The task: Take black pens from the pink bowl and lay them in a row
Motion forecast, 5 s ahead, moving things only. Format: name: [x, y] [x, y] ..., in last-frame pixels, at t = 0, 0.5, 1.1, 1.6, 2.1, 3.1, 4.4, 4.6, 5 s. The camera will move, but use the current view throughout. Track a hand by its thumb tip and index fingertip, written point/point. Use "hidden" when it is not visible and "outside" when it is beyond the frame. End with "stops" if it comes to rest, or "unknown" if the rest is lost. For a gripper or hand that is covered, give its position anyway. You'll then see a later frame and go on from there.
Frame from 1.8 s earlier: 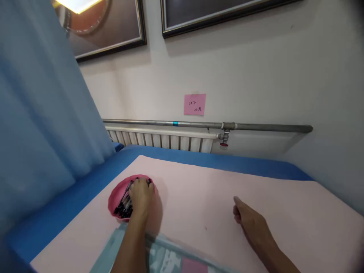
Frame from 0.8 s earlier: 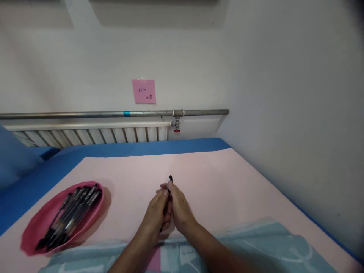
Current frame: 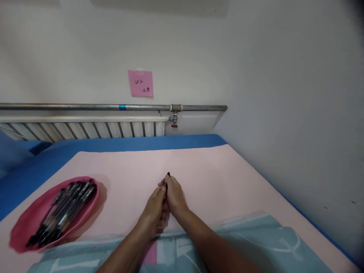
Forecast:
black pen: [167, 187] [162, 188] [157, 185] [157, 188] stops
left hand: [166, 184]/[169, 193] [163, 188]/[164, 196] [159, 186]/[158, 195] stops
right hand: [168, 176]/[163, 182] [164, 174]/[163, 178] [155, 181]/[157, 187] [159, 177]/[162, 184] [162, 179]/[163, 183] [161, 177]/[161, 179] [161, 176]/[160, 179] [160, 177]/[163, 181] [163, 174]/[164, 179]

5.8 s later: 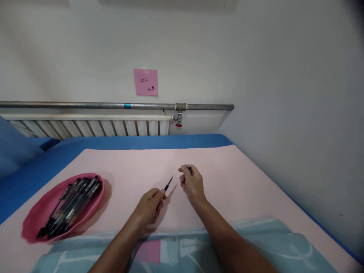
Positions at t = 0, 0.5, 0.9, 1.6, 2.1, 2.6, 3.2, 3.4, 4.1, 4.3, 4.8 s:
black pen: [164, 191] [165, 192] [118, 192] [127, 196] [96, 215] stops
thin ink refill: [171, 180] [175, 178] [178, 176] [164, 192] [141, 196] [119, 202] [107, 209] [103, 208] stops
clear and black pen cap: [189, 170] hidden hidden hidden hidden [125, 183] [118, 188] [115, 191] [112, 202] [108, 209] [106, 201]
left hand: [166, 188]/[165, 198] [163, 192]/[165, 199] [120, 192]/[120, 194] [125, 199]/[123, 200] [118, 226]/[127, 221] [92, 231]/[101, 231] [95, 231]/[99, 228] [96, 231]/[101, 221] [94, 231]/[98, 224] stops
right hand: [182, 166]/[182, 169] [180, 167]/[180, 168] [182, 165]/[181, 168] [165, 176]/[166, 179] [140, 183]/[142, 186] [114, 186]/[116, 189] [108, 190]/[108, 194] [106, 195]/[105, 198] [104, 208]/[107, 212] [98, 216]/[102, 217] [115, 203]/[105, 197]

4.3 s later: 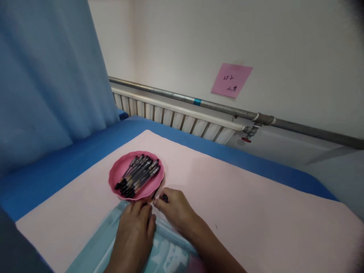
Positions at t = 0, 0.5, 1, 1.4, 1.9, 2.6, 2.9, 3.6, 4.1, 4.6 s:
black pen: hidden hidden hidden hidden hidden hidden [176, 174] [235, 219] [225, 214] [224, 211]
clear and black pen cap: [164, 198] [164, 190] [161, 189] stops
clear and black pen cap: hidden hidden hidden hidden hidden hidden [186, 164] [245, 209] [262, 211] [246, 208]
left hand: [152, 213]/[154, 206] [152, 213]/[154, 206] [153, 213]/[154, 206] [152, 214]/[154, 207] [150, 212]/[152, 212] [142, 175]/[147, 173] [176, 179]/[173, 182] [237, 225]/[232, 215] [236, 219]/[228, 221] [232, 217]/[226, 222]
right hand: [156, 199]/[159, 203] [171, 196]/[163, 185] [164, 199]/[156, 193] [163, 199]/[155, 193] [167, 195]/[157, 189] [194, 207]/[191, 202] [222, 210]/[214, 205] [247, 206]/[235, 207] [262, 198]/[258, 197] [233, 196]/[232, 205]

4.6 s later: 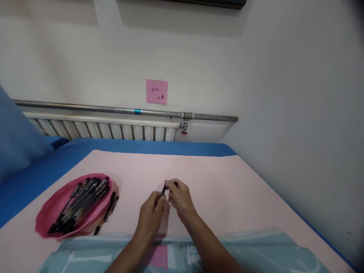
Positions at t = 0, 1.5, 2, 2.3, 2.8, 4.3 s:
black pen: [162, 194] [162, 193] [162, 193] [163, 194] [164, 196] [150, 200]
clear and black pen cap: [176, 184] [176, 183] [177, 182] [178, 181] [181, 180] [195, 177]
left hand: [166, 195]/[166, 201] [164, 194]/[164, 202] [164, 193]/[165, 201] [165, 195]/[165, 203] [166, 197]/[165, 205] [147, 202]/[149, 205]
right hand: [166, 180]/[168, 186] [164, 181]/[166, 183] [165, 179]/[164, 182] [168, 179]/[167, 180] [171, 176]/[173, 178] [187, 173]/[189, 176]

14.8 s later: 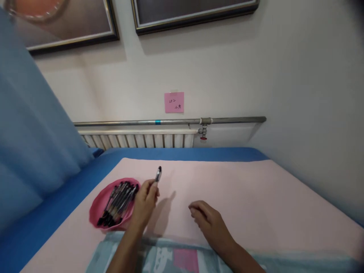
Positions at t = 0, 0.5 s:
black pen: [157, 178] [206, 204]
left hand: [156, 183]/[158, 186] [206, 208]/[206, 213]
right hand: [192, 207]/[188, 209] [203, 195]/[195, 203]

